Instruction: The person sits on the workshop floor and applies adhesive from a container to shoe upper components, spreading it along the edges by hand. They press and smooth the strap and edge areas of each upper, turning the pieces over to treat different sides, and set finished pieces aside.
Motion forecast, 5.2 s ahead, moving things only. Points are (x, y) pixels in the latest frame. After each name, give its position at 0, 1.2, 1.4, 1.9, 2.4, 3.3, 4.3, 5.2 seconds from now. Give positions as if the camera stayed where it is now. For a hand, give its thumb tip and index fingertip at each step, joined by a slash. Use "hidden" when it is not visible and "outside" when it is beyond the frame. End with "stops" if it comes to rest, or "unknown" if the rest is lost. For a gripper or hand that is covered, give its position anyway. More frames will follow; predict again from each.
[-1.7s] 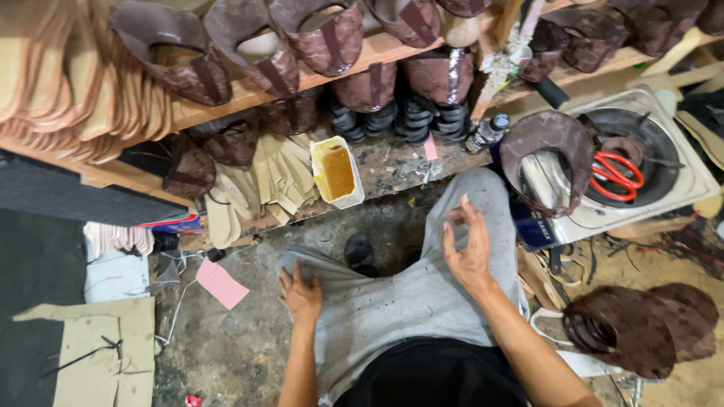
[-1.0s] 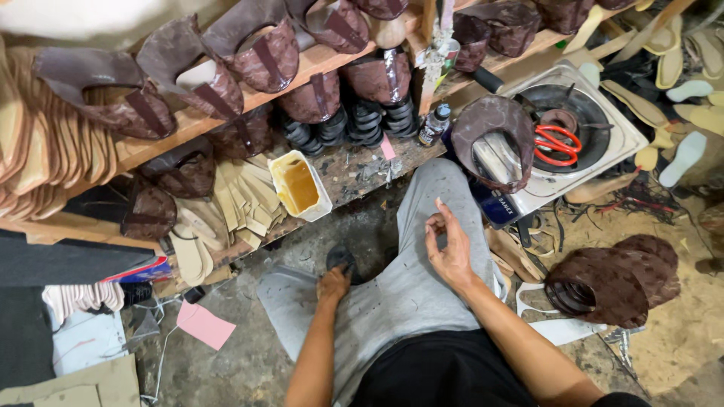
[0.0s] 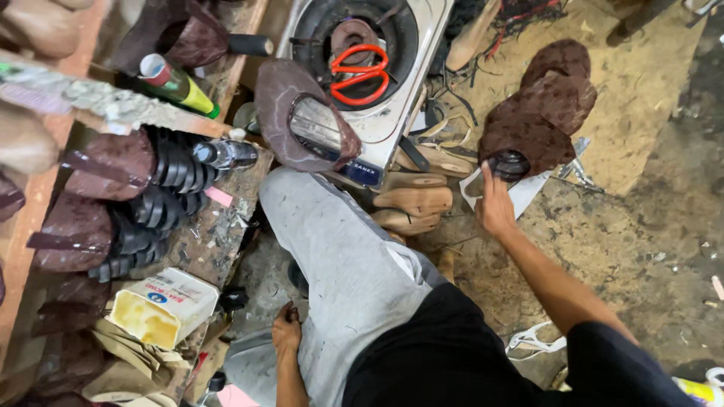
stack of brown shoe uppers: (537, 115) (562, 83) (566, 77) (542, 116) (597, 120) outside (286, 375) (291, 365)
left hand: (296, 293)/(292, 281) (281, 330)/(280, 312) (281, 327)/(280, 310) (286, 317)/(284, 299) (323, 288)/(316, 266) (312, 391)/(282, 377) (307, 385)/(309, 383) (305, 386)/(303, 379)
right hand: (470, 190)/(480, 134) (511, 116)/(535, 54) (522, 113)/(550, 42) (514, 147)/(537, 91) (591, 156)/(655, 143) (304, 396)/(257, 328) (335, 371)/(280, 384) (299, 358)/(252, 371)

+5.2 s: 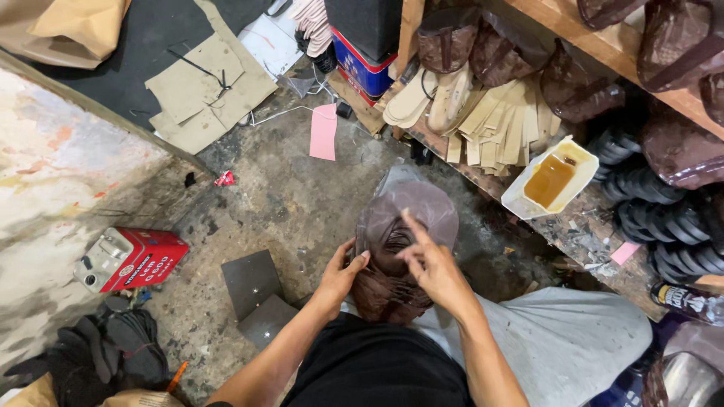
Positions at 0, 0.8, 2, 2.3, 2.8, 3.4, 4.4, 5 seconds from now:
stack of brown shoe uppers: (402, 249) (422, 268) (422, 268) (422, 268) (422, 268) (422, 268) (413, 237) (440, 157)
brown shoe upper with black strap: hidden (345, 176) (453, 315) (609, 399) outside outside (581, 367) (544, 343)
brown shoe upper: hidden (419, 173) (419, 173) (419, 173) (419, 173) (400, 197) (412, 208) hidden
left hand: (370, 250)/(360, 234) (427, 242)/(436, 240) (397, 223)/(406, 209) (354, 182)/(360, 175) (431, 201)/(440, 176) (403, 210)/(398, 208) (379, 292)/(388, 284) (410, 221)/(432, 196)
right hand: (407, 258)/(408, 210) (478, 271)/(541, 228) (525, 307)/(597, 289) (559, 318)/(620, 316) (634, 394)/(693, 406) (633, 388)/(672, 387) (630, 374)/(643, 346) (576, 353)/(639, 363)

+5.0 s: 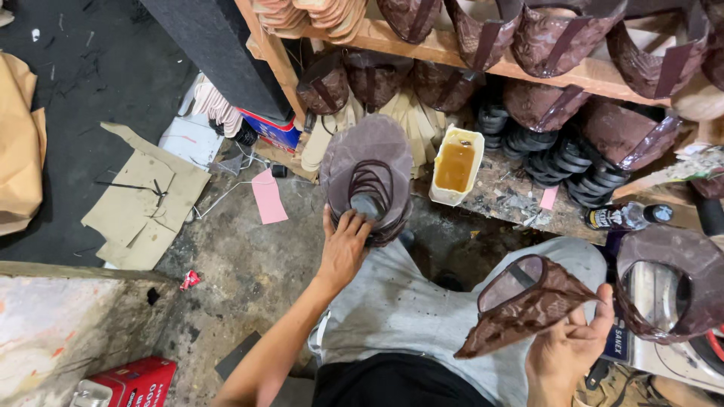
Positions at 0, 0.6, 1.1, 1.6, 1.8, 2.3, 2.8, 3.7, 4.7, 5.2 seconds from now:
stack of brown shoe uppers: (365, 181) (367, 175) (373, 166) stops
brown shoe upper with black strap: (526, 305) (496, 299) (435, 299) (424, 302) (412, 286) (427, 337) (389, 292) (378, 229) (396, 265) (390, 265)
left hand: (368, 246)/(375, 216) (385, 255)/(382, 242) (447, 299)/(453, 289) (425, 296)/(431, 294) (421, 300)/(431, 295) (425, 331)/(427, 328) (396, 279)/(398, 265) (406, 261)/(417, 240) (393, 246)/(395, 241) (378, 248)/(380, 237)
right hand: (554, 302)/(607, 287) (533, 293)/(586, 273) (471, 299)/(504, 253) (444, 303)/(470, 249) (440, 297)/(473, 247) (443, 295)/(476, 240) (430, 204)/(456, 162) (492, 269)/(430, 233) (470, 307)/(432, 262) (452, 306)/(424, 263)

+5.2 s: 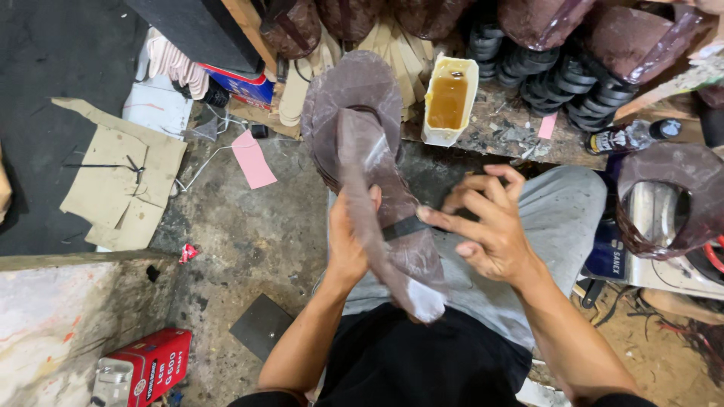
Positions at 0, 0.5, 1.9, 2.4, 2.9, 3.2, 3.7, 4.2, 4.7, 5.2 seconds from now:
brown shoe upper with black strap: (387, 215) (369, 226) (369, 264) (396, 277) (407, 241) (365, 248) (361, 248) (403, 231) (389, 224) (375, 206)
left hand: (373, 199)/(374, 187) (362, 183)/(347, 163) (407, 179)/(402, 162) (372, 167)/(384, 146) (381, 169)/(359, 131) (359, 154)/(333, 146) (363, 188)/(345, 162) (412, 212)/(389, 145) (400, 196)/(370, 138) (371, 178)/(330, 135)
right hand: (455, 249)/(422, 209) (447, 240)/(424, 199) (518, 224)/(454, 185) (504, 229)/(445, 200) (492, 214)/(453, 175) (450, 151)/(470, 107) (415, 120)/(442, 113) (511, 205)/(444, 169) (485, 250)/(434, 191) (483, 238)/(442, 200)

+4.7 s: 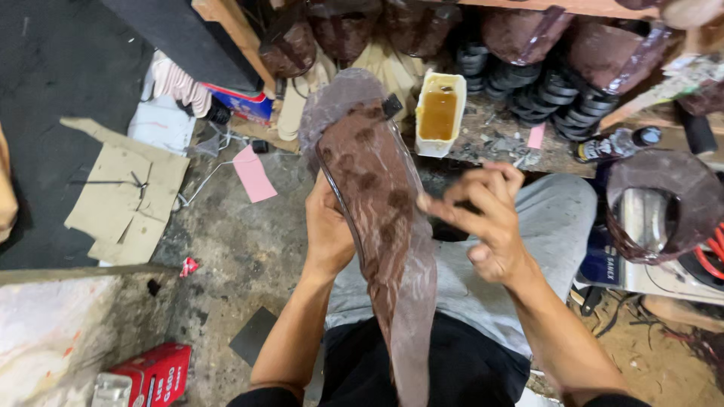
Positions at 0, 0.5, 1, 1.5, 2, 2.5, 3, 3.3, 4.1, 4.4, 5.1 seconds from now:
brown shoe upper with black strap: (382, 232) (368, 215) (354, 227) (347, 234) (379, 243) (360, 242) (350, 241) (342, 239) (335, 226) (358, 222) (356, 227)
left hand: (392, 205)/(363, 150) (365, 188)/(324, 148) (374, 204)/(383, 210) (369, 208)/(372, 197) (406, 217)/(413, 198) (391, 212)/(400, 197) (379, 208)/(384, 193) (369, 197)/(369, 185) (367, 223)/(366, 226) (392, 229)/(401, 217) (392, 230)/(406, 217)
right hand: (474, 254)/(425, 199) (471, 243)/(432, 208) (415, 175)/(428, 127) (415, 138)/(447, 132) (501, 191)/(415, 183) (508, 217)/(429, 197) (518, 225)/(431, 209) (503, 223)/(428, 208) (409, 135)/(446, 130) (516, 175)/(430, 182) (538, 203)/(443, 199)

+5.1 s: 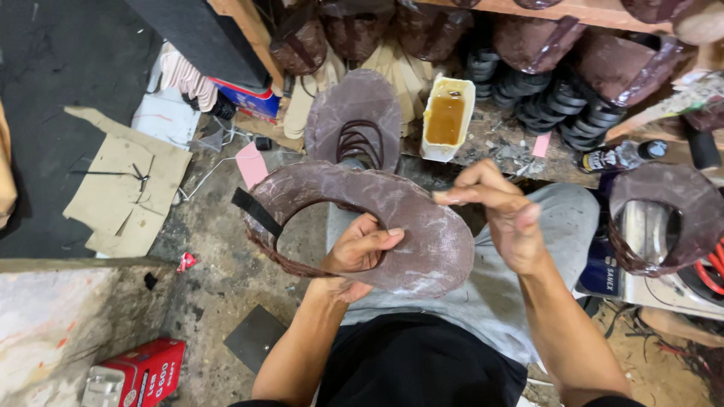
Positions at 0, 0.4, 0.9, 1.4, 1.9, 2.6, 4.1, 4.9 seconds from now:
brown shoe upper with black strap: (360, 228) (347, 226) (350, 266) (349, 267) (336, 258) (329, 255) (386, 249) (404, 186)
left hand: (395, 233)/(410, 220) (379, 223)/(386, 218) (389, 227)/(406, 228) (383, 229)/(397, 227) (364, 210)/(376, 199) (364, 214)/(372, 225) (422, 218)/(425, 234) (429, 226)/(436, 209)
right hand: (545, 211)/(447, 203) (540, 216)/(447, 203) (460, 203)/(445, 183) (472, 205)/(443, 181) (452, 207)/(426, 193) (432, 150)/(449, 151) (496, 228)/(469, 189) (528, 262)/(529, 219)

